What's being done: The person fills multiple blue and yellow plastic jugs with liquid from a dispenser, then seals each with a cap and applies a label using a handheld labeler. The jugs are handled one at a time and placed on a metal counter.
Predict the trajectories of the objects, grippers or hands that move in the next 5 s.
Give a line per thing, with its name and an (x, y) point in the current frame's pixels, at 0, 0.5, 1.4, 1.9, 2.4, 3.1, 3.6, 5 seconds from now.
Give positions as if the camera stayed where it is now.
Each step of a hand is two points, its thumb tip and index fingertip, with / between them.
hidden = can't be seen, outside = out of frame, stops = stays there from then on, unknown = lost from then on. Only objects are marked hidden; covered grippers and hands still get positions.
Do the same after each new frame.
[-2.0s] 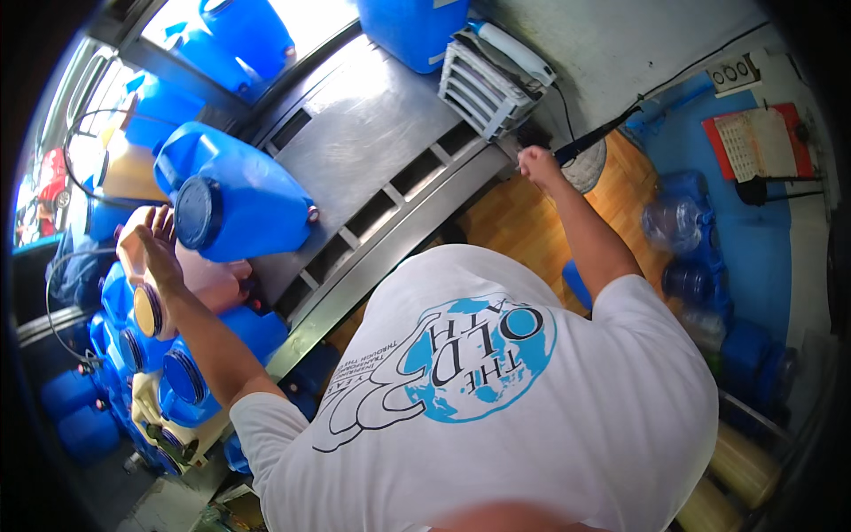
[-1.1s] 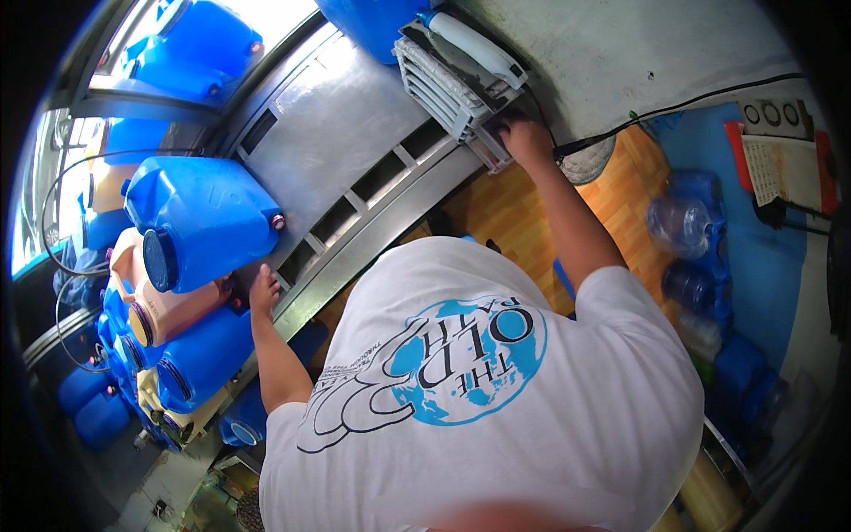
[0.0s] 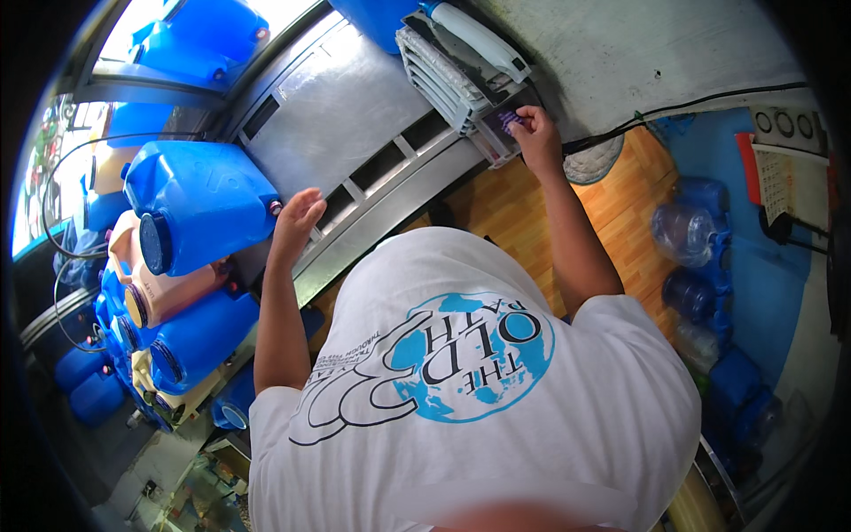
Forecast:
white heat gun with blue nozzle: (480, 41) (480, 41) (480, 41) (480, 41) (491, 32) (471, 35) (193, 110) (142, 136)
small purple shrink seal: (511, 120) (429, 131) (123, 205) (138, 159) (141, 153) (145, 155) hidden (149, 142)
left hand: (321, 204)/(319, 191) (426, 134)/(423, 122) (122, 206)/(125, 205) (133, 163)/(137, 161) (137, 160)/(139, 148) (129, 158)/(139, 149) (126, 164)/(136, 149) (142, 154)/(143, 147)
right hand: (510, 124)/(516, 113) (448, 118)/(429, 114) (399, 104)/(399, 84) (417, 141)/(418, 122) (522, 66)/(540, 37) (469, 71)/(491, 57) (195, 114)/(208, 95) (137, 143)/(146, 119)

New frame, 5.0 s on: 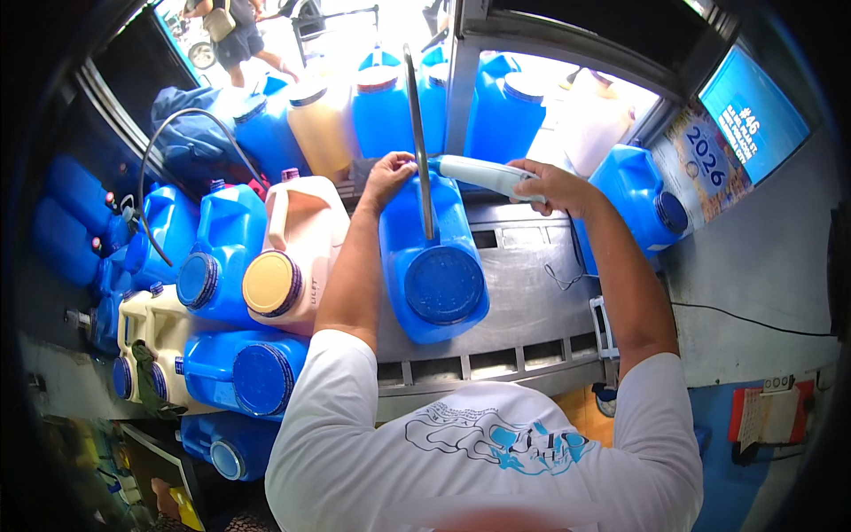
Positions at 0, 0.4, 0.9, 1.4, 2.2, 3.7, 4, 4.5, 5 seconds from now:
white heat gun with blue nozzle: (487, 176) (486, 178) (483, 176) (483, 174) (489, 169) (476, 165) (472, 167) (480, 166) (473, 146)
small purple shrink seal: (428, 165) (423, 165) (415, 165) (414, 165) (416, 165) (410, 164) (407, 162) (407, 165) (416, 164)
left hand: (413, 165)/(413, 159) (415, 166)/(413, 160) (405, 165)/(407, 157) (394, 168)/(404, 155) (407, 161)/(409, 151) (399, 165)/(397, 147) (399, 168)/(400, 150) (398, 169)/(403, 148) (400, 160)/(402, 146)
right hand: (516, 190)/(507, 172) (518, 191)/(510, 171) (517, 189)/(506, 170) (517, 189)/(506, 169) (516, 185)/(507, 163) (510, 176)/(501, 156) (513, 177)/(498, 155) (514, 175)/(504, 154) (503, 154)/(496, 133)

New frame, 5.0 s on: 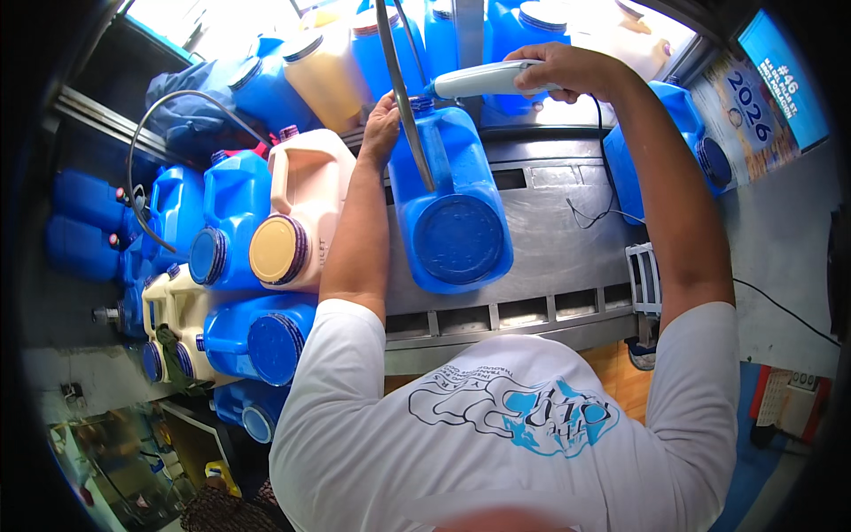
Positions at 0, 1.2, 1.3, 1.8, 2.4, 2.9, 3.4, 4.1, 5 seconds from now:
white heat gun with blue nozzle: (485, 80) (685, 263) (708, 298) (710, 289) (710, 274) stops
left hand: (406, 102)/(407, 86) (389, 95)/(398, 87) (391, 83)/(398, 89) (391, 88)/(394, 87) (374, 97)/(379, 92) (384, 95)/(379, 94) (372, 92)/(368, 92) (406, 102)/(399, 109) (424, 114)/(405, 116)
right hand: (520, 87)/(511, 64) (702, 304)/(697, 275) (720, 336)/(719, 312) (720, 314)/(717, 301) (684, 343)/(684, 348) (665, 318)/(663, 312) (654, 325)/(656, 331) (652, 320)/(658, 330) (662, 328)/(659, 329)

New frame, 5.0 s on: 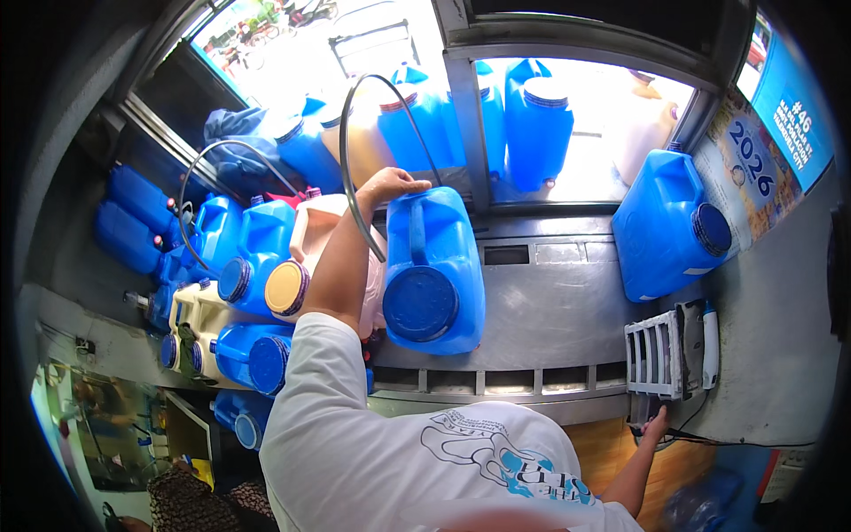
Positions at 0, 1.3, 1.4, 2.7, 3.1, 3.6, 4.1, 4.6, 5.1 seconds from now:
small purple shrink seal: hidden (584, 375) (581, 374) (500, 388) (641, 416) hidden hidden hidden hidden
left hand: (427, 189)/(414, 189) (421, 171)/(415, 178) (418, 171)/(412, 178) (497, 389)/(497, 381) (470, 403)/(468, 396) (480, 384)/(476, 375) (467, 409)/(461, 401) (459, 416)/(454, 408) (507, 398)/(506, 386)
right hand: (661, 409)/(658, 410) (591, 374)/(594, 368) (588, 372)/(592, 366) (509, 387)/(510, 381) (640, 419)/(642, 419) (664, 421)/(662, 425) (656, 414)/(657, 409) (656, 417)/(655, 413) (641, 406)/(637, 401)

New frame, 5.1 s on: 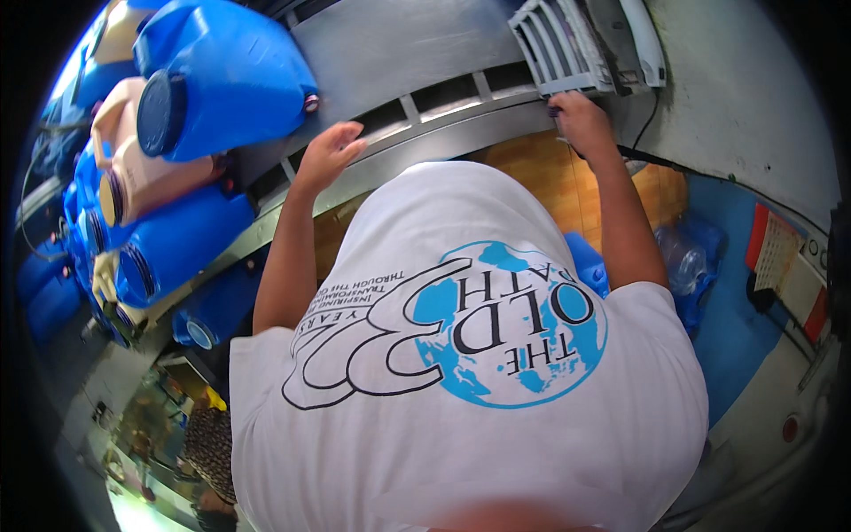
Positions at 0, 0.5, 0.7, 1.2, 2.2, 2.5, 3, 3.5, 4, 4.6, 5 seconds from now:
white heat gun with blue nozzle: (642, 37) (642, 37) (642, 37) (642, 37) (642, 37) (642, 37) (642, 37) (642, 37) (642, 37) (642, 37) (634, 21)
large purple shrink seal band: (555, 113) (285, 115) (262, 154) (200, 89) (209, 89) (198, 184) (216, 176) (175, 145) (170, 110) (180, 109) (183, 95)
left hand: (363, 145)/(359, 131) (291, 133)/(296, 127) (236, 152)/(242, 140) (129, 144)/(126, 109) (139, 161)/(129, 115) (193, 188)/(152, 158) (196, 166)/(182, 153) (152, 170)/(146, 171) (140, 131)/(138, 129) (182, 100)/(158, 62) (198, 98)/(171, 59)
right hand: (561, 111)/(553, 105) (302, 133)/(290, 103) (269, 139)/(266, 125) (195, 59)/(193, 49) (211, 93)/(210, 83) (207, 168)/(199, 162) (209, 145)/(202, 141) (194, 100)/(192, 93) (177, 64)/(182, 51) outside (630, 55)/(659, 48)

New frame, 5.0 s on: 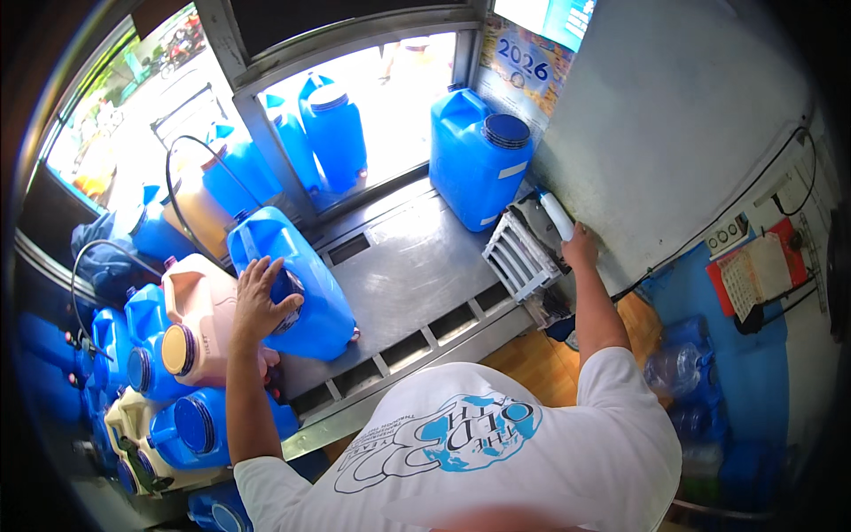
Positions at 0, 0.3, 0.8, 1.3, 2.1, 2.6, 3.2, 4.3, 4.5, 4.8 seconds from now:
white heat gun with blue nozzle: (558, 218) (554, 222) (538, 246) (443, 269) (417, 309) (387, 302) (369, 288) (367, 298) (370, 297) (358, 282)
left hand: (304, 299)/(278, 259) (303, 297)/(277, 261) (276, 294)/(243, 274) (311, 302)/(283, 257) (310, 311)/(273, 249) (305, 318)/(280, 250) (299, 318)/(281, 254) (302, 316)/(279, 253) (294, 307)/(255, 247) (299, 323)/(229, 294)
right hand: (564, 243)/(579, 226) (556, 245)/(571, 236) (548, 267)/(545, 260) (474, 293)/(463, 275) (460, 320)/(441, 299) (435, 300)/(410, 286) (412, 299)/(395, 270) (412, 307)/(392, 279) (414, 306)/(394, 276) (405, 290)/(387, 257)

